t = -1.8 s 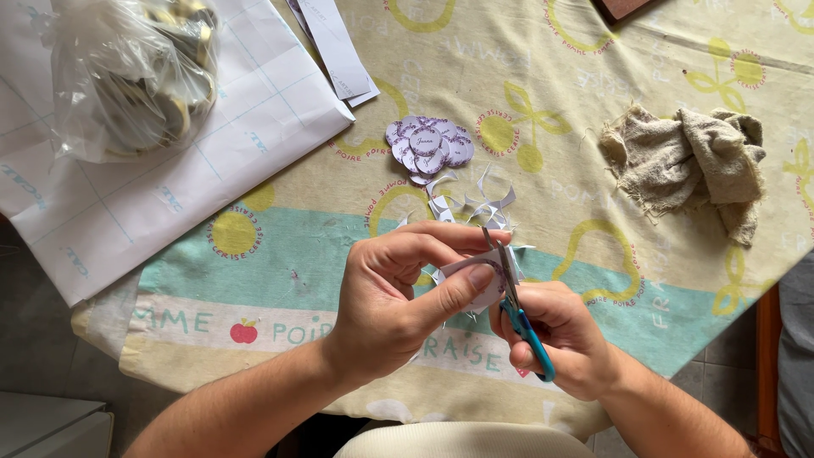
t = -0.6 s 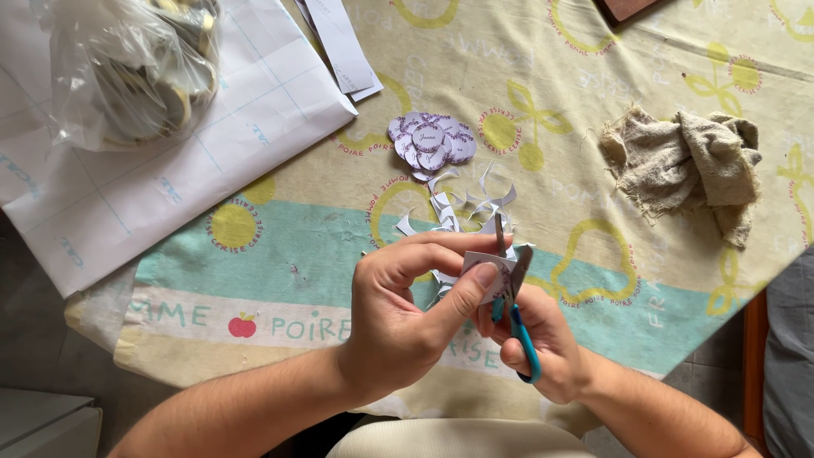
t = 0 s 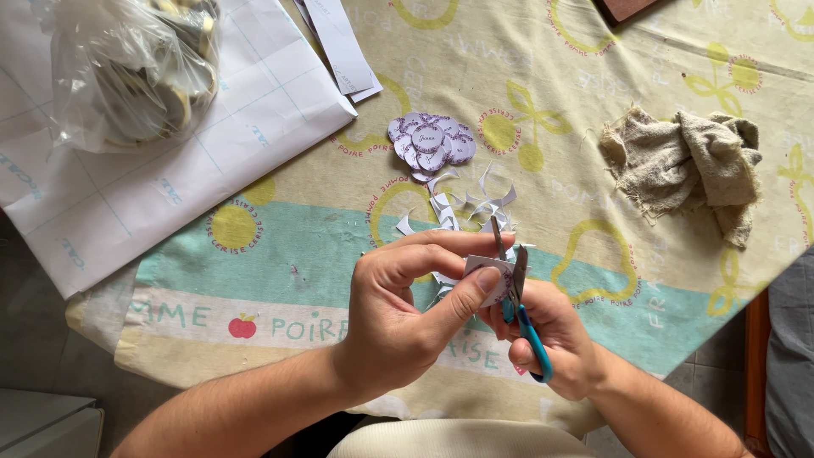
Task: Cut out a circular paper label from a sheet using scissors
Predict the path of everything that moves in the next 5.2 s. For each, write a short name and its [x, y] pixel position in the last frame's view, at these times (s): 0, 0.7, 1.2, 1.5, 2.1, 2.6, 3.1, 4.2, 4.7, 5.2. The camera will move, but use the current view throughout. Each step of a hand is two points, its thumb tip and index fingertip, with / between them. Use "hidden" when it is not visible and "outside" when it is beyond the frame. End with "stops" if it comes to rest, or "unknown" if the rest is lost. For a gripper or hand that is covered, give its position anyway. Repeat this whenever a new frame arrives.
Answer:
left hand: [493, 273]/[494, 296] [498, 282]/[491, 302] [501, 283]/[483, 305] [502, 283]/[491, 304] [504, 291]/[496, 301] [496, 274]/[483, 292] [497, 279]/[476, 298] [500, 285]/[489, 292] [494, 272]/[484, 301] [496, 276]/[482, 301]
right hand: [519, 350]/[509, 338] [534, 359]/[527, 344] [516, 352]/[472, 305] [520, 352]/[516, 338] [529, 357]/[523, 345] [517, 345]/[507, 328] [522, 347]/[511, 338] [519, 345]/[496, 331] [510, 346]/[493, 333] [514, 345]/[506, 340]

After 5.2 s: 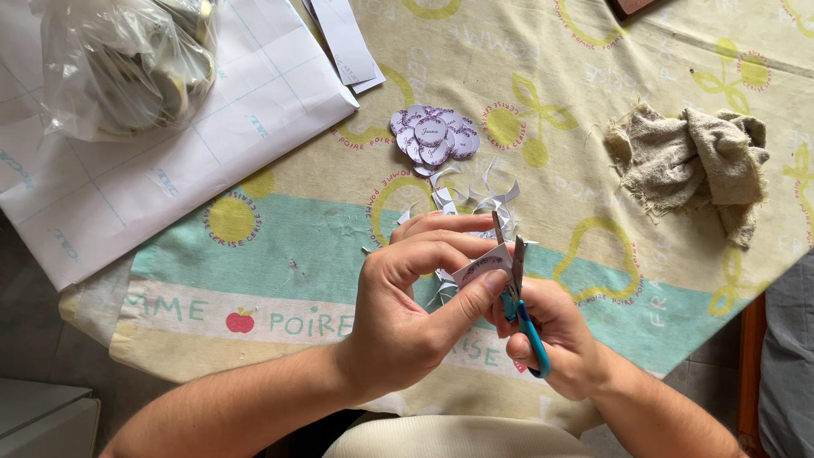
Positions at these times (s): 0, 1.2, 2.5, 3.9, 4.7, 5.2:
left hand: [502, 275]/[487, 300] [507, 278]/[496, 299] [505, 280]/[494, 304] [507, 280]/[493, 306] [508, 281]/[504, 308] [506, 282]/[496, 307]
right hand: [519, 345]/[509, 339] [526, 353]/[522, 342] [524, 354]/[514, 338] [524, 349]/[481, 306] [532, 351]/[527, 338] [525, 351]/[489, 328]

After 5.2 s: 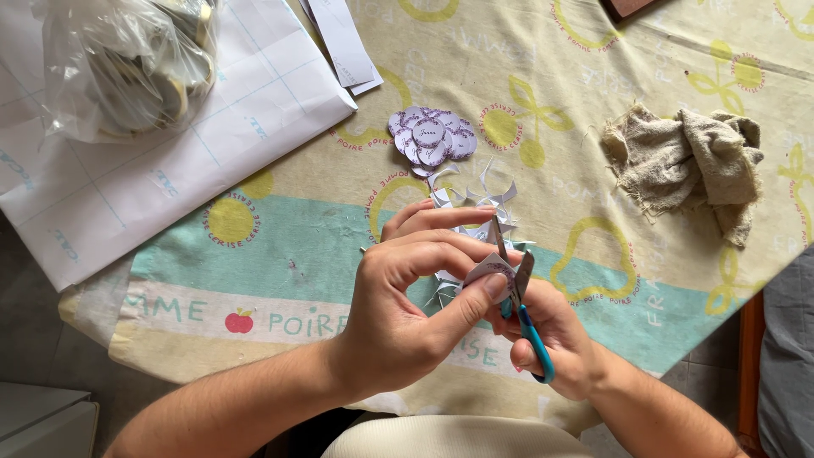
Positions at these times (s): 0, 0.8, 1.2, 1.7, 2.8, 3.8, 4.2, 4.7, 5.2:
right hand: [521, 348]/[486, 326] [523, 355]/[489, 322] [522, 358]/[488, 269] [521, 360]/[483, 316] [511, 347]/[495, 329] [511, 355]/[500, 339] [517, 354]/[481, 317] [515, 353]/[507, 341] [514, 354]/[497, 338]

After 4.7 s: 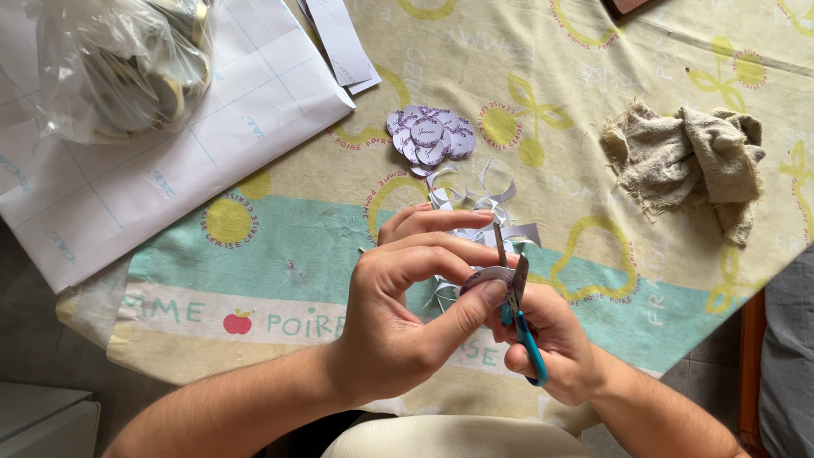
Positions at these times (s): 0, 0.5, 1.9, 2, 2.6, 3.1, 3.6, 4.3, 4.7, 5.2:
left hand: [501, 285]/[485, 303] [501, 287]/[491, 297] [500, 280]/[493, 305] [500, 279]/[495, 305] [502, 284]/[497, 301] [499, 282]/[496, 300] [503, 283]/[492, 300] [499, 281]/[492, 295] [500, 280]/[494, 297] [503, 282]/[498, 292]
right hand: [516, 354]/[508, 341] [514, 355]/[498, 338] [517, 351]/[491, 327] [519, 350]/[498, 331] [526, 354]/[522, 340] [513, 351]/[487, 326] [519, 353]/[507, 338] [512, 352]/[489, 336] [518, 350]/[509, 338] [524, 349]/[514, 343]

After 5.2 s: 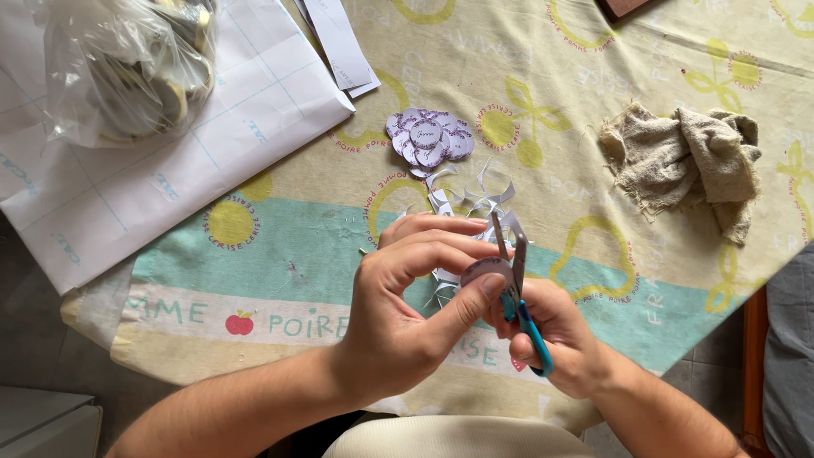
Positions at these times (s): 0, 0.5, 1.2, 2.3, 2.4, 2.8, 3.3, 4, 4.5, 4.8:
teal-handled scissors: [518, 296] [512, 296] [513, 298] [516, 302] [517, 302] [514, 300] [512, 297] [517, 302] [521, 308] [522, 312]
left hand: [499, 279]/[494, 289] [499, 281]/[489, 293] [494, 278]/[487, 290] [500, 283]/[486, 301] [502, 285]/[486, 305] [497, 279]/[491, 297] [495, 280]/[490, 296] [497, 284]/[493, 300] [502, 287]/[490, 303] [504, 295]/[489, 313]
right hand: [521, 346]/[512, 341] [517, 346]/[489, 321] [518, 349]/[505, 336] [522, 354]/[515, 338] [521, 354]/[516, 342] [521, 349]/[491, 325] [512, 347]/[492, 323] [522, 353]/[501, 332] [523, 359]/[514, 340] [525, 363]/[539, 346]

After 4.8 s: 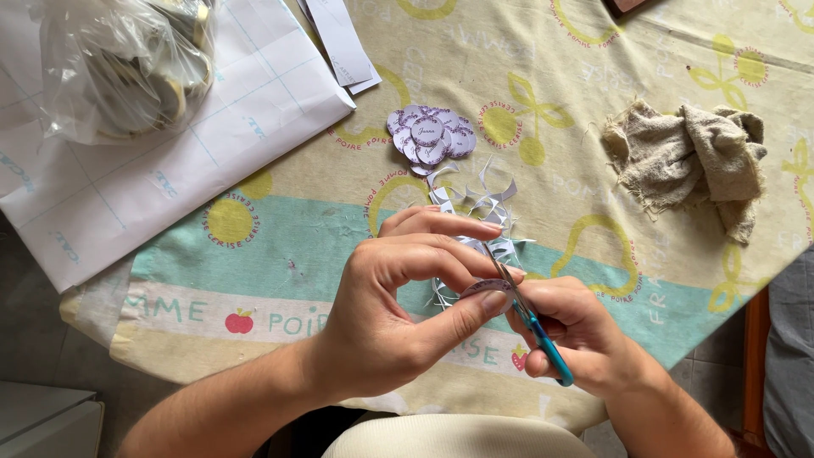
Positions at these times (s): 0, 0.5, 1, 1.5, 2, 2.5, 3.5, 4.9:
teal-handled scissors: [525, 312] [528, 317] [634, 321] [526, 210] [508, 245] [500, 296] [503, 303] [539, 164]
paper label with purple print: [490, 290] [488, 300] [490, 282] [500, 241] [476, 250] [469, 276] [469, 279] [521, 193]
left hand: [507, 295]/[492, 314] [508, 308]/[495, 321] [507, 288]/[487, 303] [462, 197]/[497, 236] [487, 247]/[481, 254] [472, 275]/[468, 299] [474, 279]/[473, 296] [437, 183]/[456, 198]
right hand: [528, 364]/[542, 346] [541, 373]/[537, 340] [629, 386]/[596, 377] [504, 255]/[514, 256] [483, 278]/[474, 277] [497, 353]/[476, 330] [498, 357]/[496, 345] [529, 211]/[525, 184]

